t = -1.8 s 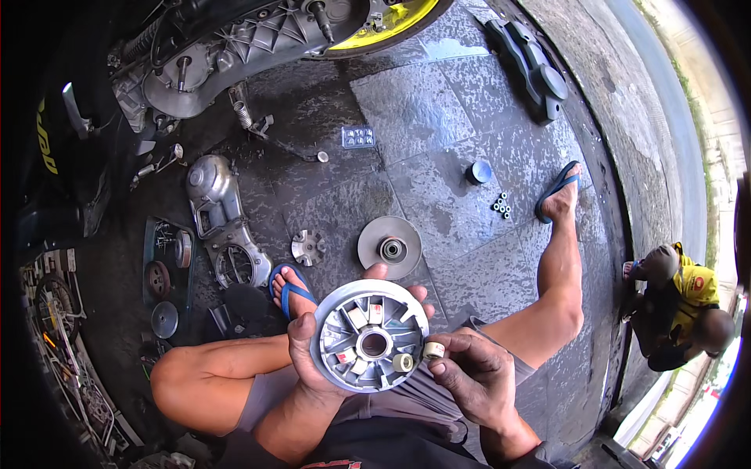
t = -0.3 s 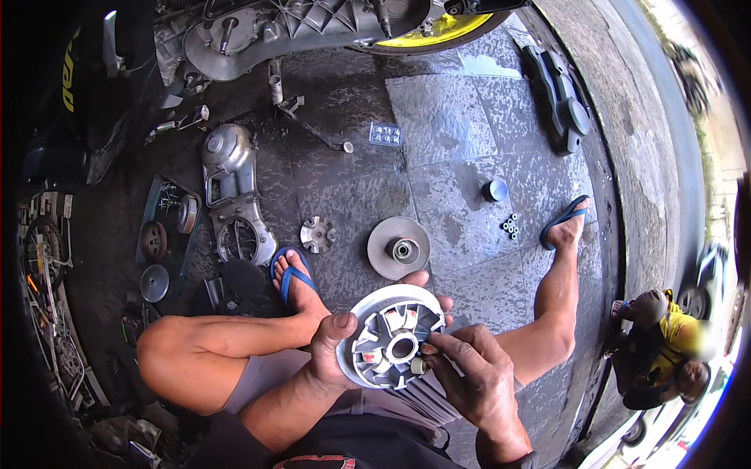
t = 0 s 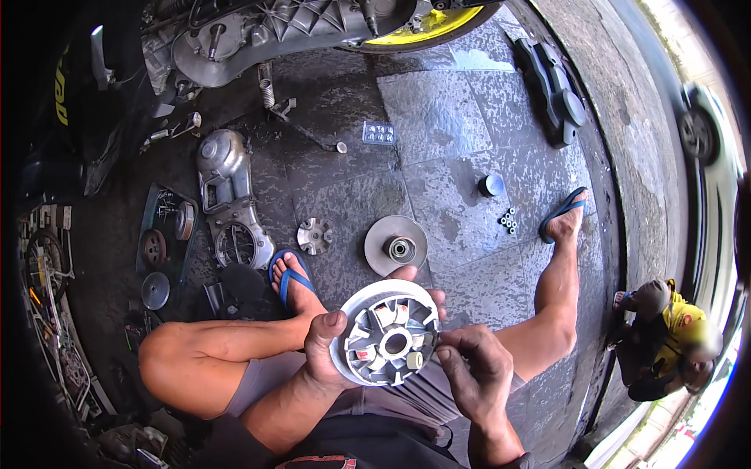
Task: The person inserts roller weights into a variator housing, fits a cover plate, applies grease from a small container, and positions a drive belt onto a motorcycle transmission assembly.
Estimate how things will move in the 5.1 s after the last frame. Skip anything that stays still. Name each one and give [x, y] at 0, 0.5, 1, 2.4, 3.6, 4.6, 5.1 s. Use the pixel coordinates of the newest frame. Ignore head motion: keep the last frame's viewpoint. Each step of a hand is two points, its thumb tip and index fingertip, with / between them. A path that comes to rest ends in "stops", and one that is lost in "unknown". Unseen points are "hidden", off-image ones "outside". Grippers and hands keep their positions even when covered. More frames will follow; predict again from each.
silver variator housing: [386, 334] [392, 326] [388, 328] [403, 342] [407, 352] [404, 347] [408, 343]
cream roller weight: [414, 360] [422, 346] [417, 347] [432, 318] [432, 328] [428, 324] [459, 319]
left hand: [343, 317]/[415, 269] [353, 316]/[407, 261] [348, 315]/[407, 263] [375, 289]/[429, 302] [385, 294]/[435, 316] [386, 292]/[426, 309] [391, 294]/[442, 310]
right hand: [443, 350]/[445, 332] [431, 353]/[432, 324] [418, 360]/[428, 338] [437, 317]/[430, 302] [452, 347]/[442, 328] [449, 340]/[435, 325] [468, 324]/[464, 311]

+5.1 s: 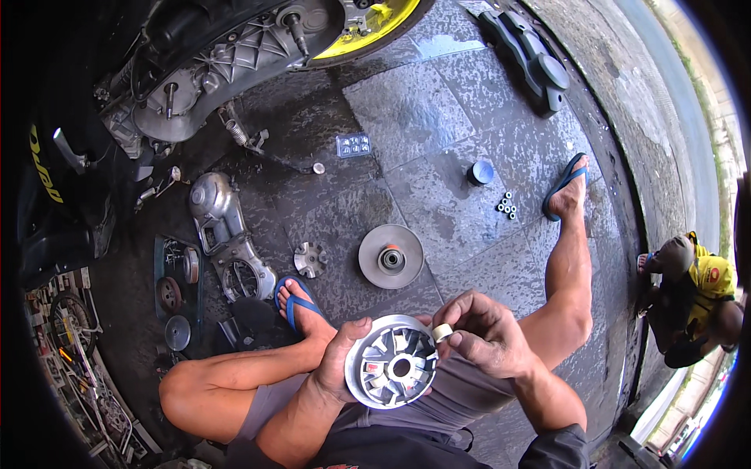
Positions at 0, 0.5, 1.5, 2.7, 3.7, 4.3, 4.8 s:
silver variator housing: [392, 361] [388, 360] [383, 358] [395, 331] [387, 347] [373, 354] [373, 350]
cream roller weight: [442, 332] [434, 348] [439, 343] hidden hidden [459, 365] [456, 366]
left hand: [365, 316]/[428, 322] [355, 311]/[426, 317] [343, 313]/[416, 311] [355, 283]/[420, 288] [345, 302]/[429, 295] [317, 306]/[409, 298] [317, 301]/[407, 294]
right hand: [453, 336]/[448, 323] [445, 350]/[425, 330] [445, 350]/[428, 324] [513, 312]/[517, 309] [614, 312]/[617, 307] [489, 347]/[449, 353] [478, 358]/[445, 350]

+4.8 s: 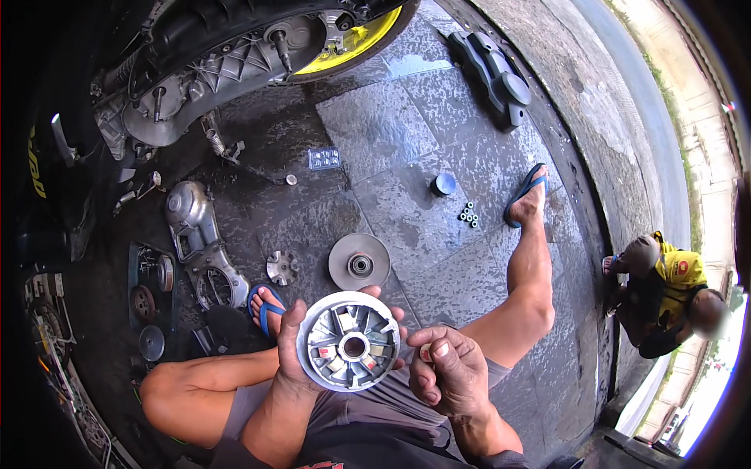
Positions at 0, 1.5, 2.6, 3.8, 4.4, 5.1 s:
silver variator housing: [349, 341] [350, 360] [368, 348] [371, 348] [345, 365] [355, 296]
cream roller weight: [427, 352] [383, 333] hidden hidden hidden hidden
left hand: [296, 295]/[378, 290] [326, 298]/[394, 312] [335, 308]/[390, 307] [340, 307]/[394, 309] [288, 337]/[393, 312] [335, 275]/[364, 273]
right hand: [447, 343]/[415, 338] [417, 355]/[389, 325] [397, 311]/[390, 297] [417, 295]/[385, 300] [400, 404]/[424, 333] [364, 323]/[379, 258]

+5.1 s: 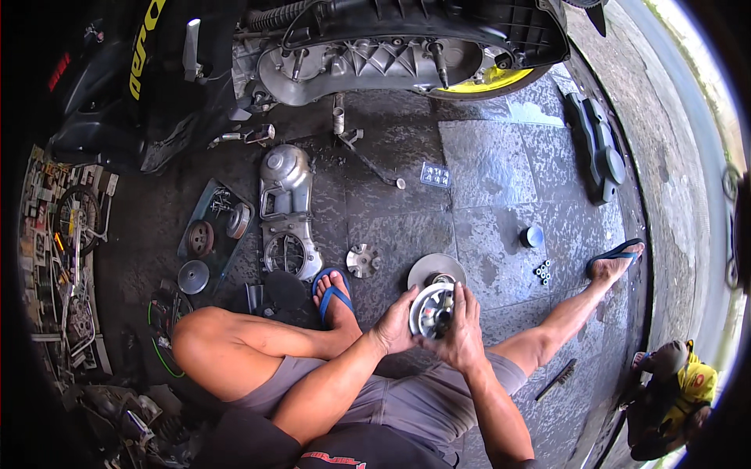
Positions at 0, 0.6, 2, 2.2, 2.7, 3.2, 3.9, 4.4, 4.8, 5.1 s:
silver variator housing: [435, 311] [439, 286] [449, 282] stops
metal variator cover plate: [364, 260] [366, 257] [439, 293] [433, 335] [439, 338] stops
left hand: [417, 285]/[442, 292] [382, 268]/[353, 240] [417, 263]/[462, 276] [418, 307]/[449, 317] [429, 315]/[457, 333] [430, 316]/[459, 335] [424, 308]/[461, 329] stops
right hand: [426, 338]/[464, 283] [425, 311]/[464, 259] [439, 332]/[453, 304] [434, 359]/[449, 334] [434, 364]/[445, 348] [439, 365]/[447, 351] [457, 362]/[460, 356] [435, 366]/[445, 346] [461, 358]/[460, 347] [447, 365]/[451, 350]

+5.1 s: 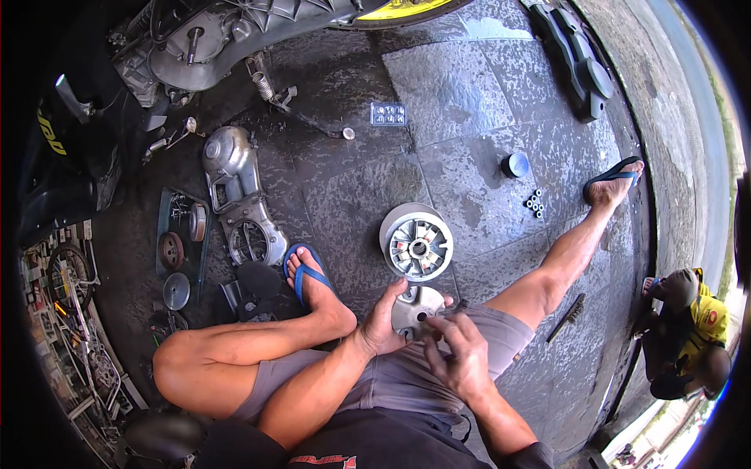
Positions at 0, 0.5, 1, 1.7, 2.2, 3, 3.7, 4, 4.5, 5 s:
metal variator cover plate: [418, 313] [420, 312] [444, 313] [428, 274] [423, 249] stops
left hand: [402, 276]/[443, 292] [409, 279]/[447, 297] [398, 271]/[391, 277] [405, 228]/[412, 208] [410, 221]/[421, 210] [413, 216]/[422, 209] [410, 259]/[404, 260] [397, 356]/[400, 348] [395, 352]/[393, 343] [190, 211]/[184, 213]
right hand: [435, 337]/[436, 320] [424, 338]/[431, 319] [444, 334]/[454, 323] [446, 291]/[442, 278] [447, 267]/[438, 255] [435, 258]/[436, 253] [523, 232]/[514, 243] [515, 233]/[506, 241] [514, 228]/[506, 237] [536, 227]/[534, 224]

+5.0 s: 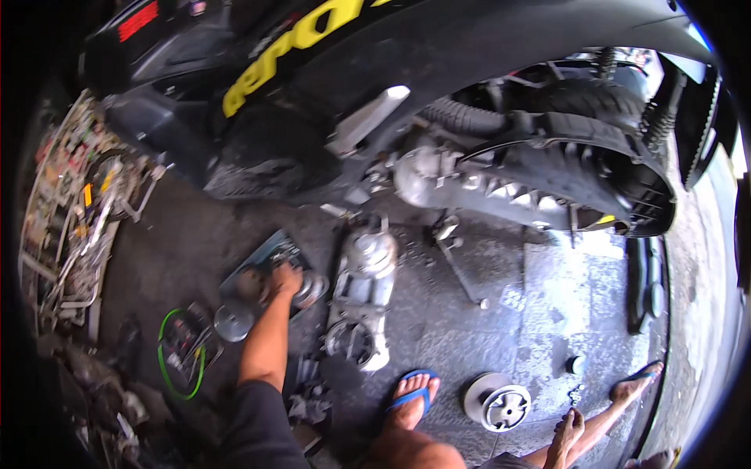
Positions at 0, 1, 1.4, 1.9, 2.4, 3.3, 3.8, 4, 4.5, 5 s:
silver variator housing: [506, 408] [506, 408] [506, 408] [506, 408] [506, 408] [506, 408] [506, 408] [499, 408] [533, 355] [537, 341]
small grease jar: [575, 365] [575, 365] [575, 365] [567, 363] [541, 345] [548, 351] stops
blue jar lid: [578, 365] [578, 365] [578, 365] [568, 362] [555, 372] [568, 371] stops
metal bushing sleeve: hidden hidden [558, 332] [534, 352] [538, 366] [544, 390] [542, 393] [548, 392] [585, 384] [553, 397]
left hand: [295, 268]/[285, 263] [606, 410]/[587, 401] [565, 334]/[548, 332] [542, 354]/[536, 349] [535, 326]/[536, 352] [539, 333]/[529, 350] [500, 415]/[503, 395] [479, 433]/[512, 408] [527, 336]/[537, 338] [523, 326]/[531, 336]
right hand: [570, 410]/[568, 408] [668, 421]/[658, 412] [617, 403]/[630, 391] [557, 370]/[574, 359] [548, 381]/[563, 366] [549, 378]/[548, 365] [550, 377]/[549, 367] [557, 378]/[556, 365] [593, 373]/[597, 351] [556, 382]/[548, 348]

